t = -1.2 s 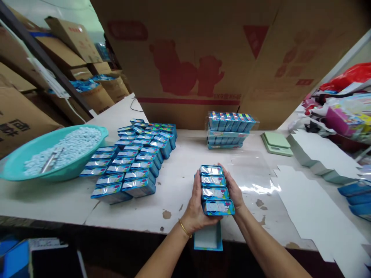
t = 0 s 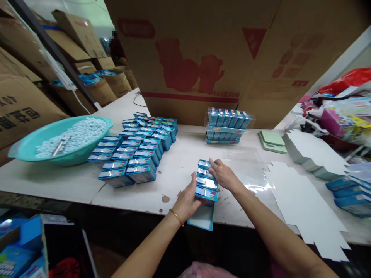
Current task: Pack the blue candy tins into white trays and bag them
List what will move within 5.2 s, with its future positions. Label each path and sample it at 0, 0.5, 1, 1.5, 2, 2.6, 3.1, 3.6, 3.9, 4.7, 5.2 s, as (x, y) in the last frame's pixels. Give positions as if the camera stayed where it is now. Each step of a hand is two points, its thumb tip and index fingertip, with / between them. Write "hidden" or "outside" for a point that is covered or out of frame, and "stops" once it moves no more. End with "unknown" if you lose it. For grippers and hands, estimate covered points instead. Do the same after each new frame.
blue and white cardboard tray: (203, 207) (203, 207) (203, 207) (203, 207) (203, 207) (204, 202) (209, 202) (219, 205) (219, 205) (213, 208) (213, 208)
bunch of four blue candy tins: (207, 181) (208, 179) (208, 179) (208, 179) (208, 179) (208, 179) (208, 177) (211, 180) (212, 180) (215, 186) (215, 186)
pair of blue candy tins: (141, 170) (141, 170) (140, 176) (145, 183) (199, 222) (198, 215) (201, 209) (212, 216) (214, 216) (220, 226) (220, 226)
clear plastic bag: (249, 170) (249, 170) (249, 170) (249, 170) (249, 170) (249, 170) (249, 170) (244, 179) (248, 183) (226, 180) (218, 176)
left hand: (204, 200)/(195, 173) (157, 190)/(147, 177) (136, 190)/(127, 179) (151, 194)/(143, 176) (171, 223)/(172, 208) (188, 220)/(190, 213) (204, 186)/(197, 174) (211, 192)/(204, 183) (212, 190)/(202, 179) (217, 188)/(211, 185) (203, 193)/(195, 189)
right hand: (210, 169)/(209, 159) (179, 198)/(178, 170) (137, 185)/(133, 168) (143, 196)/(140, 171) (198, 240)/(205, 202) (197, 226)/(192, 198) (279, 207)/(278, 195) (241, 180)/(243, 174) (238, 188)/(240, 183) (215, 185)/(212, 186) (223, 190)/(219, 191)

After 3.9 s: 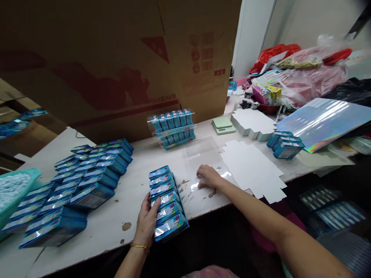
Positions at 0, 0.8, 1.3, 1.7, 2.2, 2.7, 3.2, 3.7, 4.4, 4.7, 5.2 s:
blue and white cardboard tray: (169, 207) (161, 216) stops
bunch of four blue candy tins: (163, 186) (154, 194) stops
pair of blue candy tins: (170, 220) (156, 232) stops
clear plastic bag: (204, 171) (158, 183) (150, 183) (147, 183) (114, 128) (151, 162) (152, 167) (157, 166) (153, 163) (155, 165) (160, 165)
left hand: (160, 196)/(153, 189) (146, 195)/(151, 194) (141, 206)/(135, 206) (125, 200)/(123, 195) (98, 167)/(92, 160) (150, 181)/(150, 176) (148, 188)/(139, 182) (152, 193)/(142, 179) (146, 181)/(148, 182) (148, 198)/(151, 196) (153, 198)/(156, 201)
right hand: (198, 179)/(199, 174) (152, 192)/(152, 194) (160, 193)/(160, 195) (180, 186)/(177, 186) (150, 141)/(153, 134) (169, 168)/(168, 171) (173, 172)/(174, 164) (179, 177)/(176, 169) (171, 171)/(171, 175) (175, 187)/(172, 187) (180, 183)/(179, 185)

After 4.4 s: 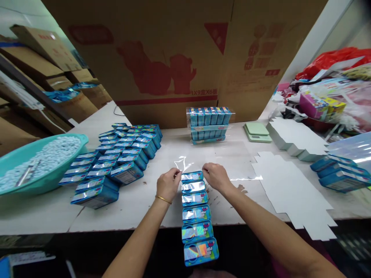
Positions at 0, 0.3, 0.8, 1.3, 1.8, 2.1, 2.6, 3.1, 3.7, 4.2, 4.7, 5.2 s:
clear plastic bag: (190, 158) (193, 161) (194, 161) (192, 162) (192, 165) (193, 165) (196, 168) (196, 174) (194, 182) (193, 190) (191, 214) (193, 209)
left hand: (181, 174)/(181, 176) (181, 192)/(183, 190) (182, 192)/(184, 196) (182, 199)/(182, 198) (182, 198)/(183, 199) (182, 201)/(183, 203) (184, 200)/(185, 202) (180, 195)/(178, 199) (176, 219)/(177, 218) (174, 218)/(173, 226) (175, 258)/(176, 261) (175, 233)/(177, 226)
right hand: (206, 171)/(203, 174) (209, 189)/(204, 187) (211, 185)/(209, 186) (209, 187)/(206, 183) (210, 182)/(208, 178) (211, 188)/(211, 193) (212, 198)/(213, 202) (211, 195)/(211, 199) (212, 217)/(214, 222) (211, 216)/(212, 220) (218, 249)/(220, 255) (212, 224)/(213, 231)

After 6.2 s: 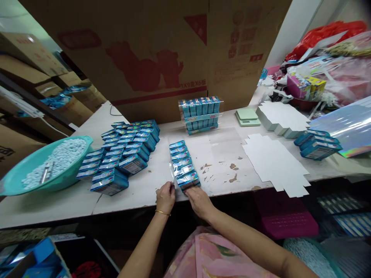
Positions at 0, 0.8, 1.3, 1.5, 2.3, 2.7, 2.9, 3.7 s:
blue and white cardboard tray: (184, 169) (175, 172) (170, 175) (170, 176) (182, 176) (183, 175) (182, 174) (181, 170)
bunch of four blue candy tins: (181, 156) (170, 160) (164, 162) (164, 163) (178, 161) (179, 160) (179, 159) (178, 157)
pair of blue candy tins: (187, 178) (181, 179) (179, 181) (179, 181) (184, 183) (185, 183) (183, 181) (182, 177)
clear plastic bag: (184, 166) (175, 169) (169, 171) (169, 172) (181, 173) (181, 172) (181, 170) (180, 168)
left hand: (173, 186)/(175, 188) (170, 195)/(172, 199) (171, 196)/(170, 196) (171, 193)/(170, 189) (170, 199)/(167, 193) (175, 196)/(175, 197) (174, 196)/(174, 199) (176, 195)/(178, 195)
right hand: (187, 194)/(184, 195) (182, 197)/(181, 199) (193, 183)/(192, 176) (193, 175)/(191, 174) (198, 202)/(194, 202) (188, 205)/(180, 202) (186, 202)/(180, 202) (176, 140)/(178, 141)

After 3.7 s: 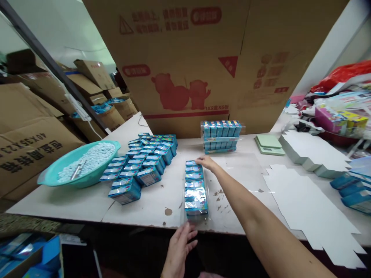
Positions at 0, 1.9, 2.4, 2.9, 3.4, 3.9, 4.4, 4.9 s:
blue and white cardboard tray: (196, 193) (198, 181) stops
pair of blue candy tins: (196, 201) (185, 186) stops
clear plastic bag: (196, 191) (197, 179) stops
bagged tray of blue tins: (222, 130) (219, 129) (213, 119) (195, 157) (195, 162) (196, 160) (195, 153) (218, 127)
left hand: (189, 223)/(190, 222) (199, 121)/(211, 128) (192, 115)/(199, 120) (178, 155)/(184, 156) (177, 160)/(180, 160) (177, 152)/(179, 156) (177, 146)/(175, 148) (203, 118)/(201, 119)
right hand: (195, 159)/(196, 160) (244, 124)/(230, 131) (244, 115)/(228, 119) unknown

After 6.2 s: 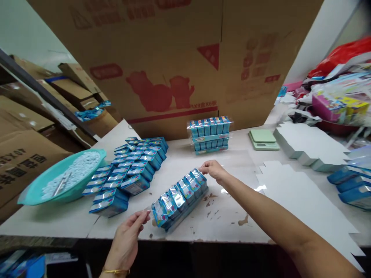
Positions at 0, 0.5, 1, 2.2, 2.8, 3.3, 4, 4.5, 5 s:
blue and white cardboard tray: (181, 205) (201, 125) (208, 123) stops
bunch of four blue candy tins: (188, 191) (210, 110) (215, 110) stops
pair of blue candy tins: (164, 210) (185, 115) (193, 114) stops
clear plastic bag: (180, 198) (201, 114) (207, 115) stops
flat white tray blank: (307, 205) (307, 205) (307, 205) (306, 204) (268, 209) (190, 213) (191, 223) (184, 213) (183, 206)
left hand: (146, 210)/(148, 211) (172, 102)/(171, 103) (183, 98)/(182, 101) (198, 264)/(197, 248) (200, 265)/(188, 236) (180, 245)/(186, 238) (179, 242)/(182, 243) (187, 237)/(188, 238) (191, 234)/(191, 237)
right hand: (198, 168)/(202, 170) (226, 90)/(231, 94) (238, 115)/(237, 116) (343, 255)/(336, 253) (268, 250)/(254, 233) (186, 258)/(185, 243) (209, 240)/(207, 240) (194, 236)/(197, 237) (200, 240)/(193, 233)

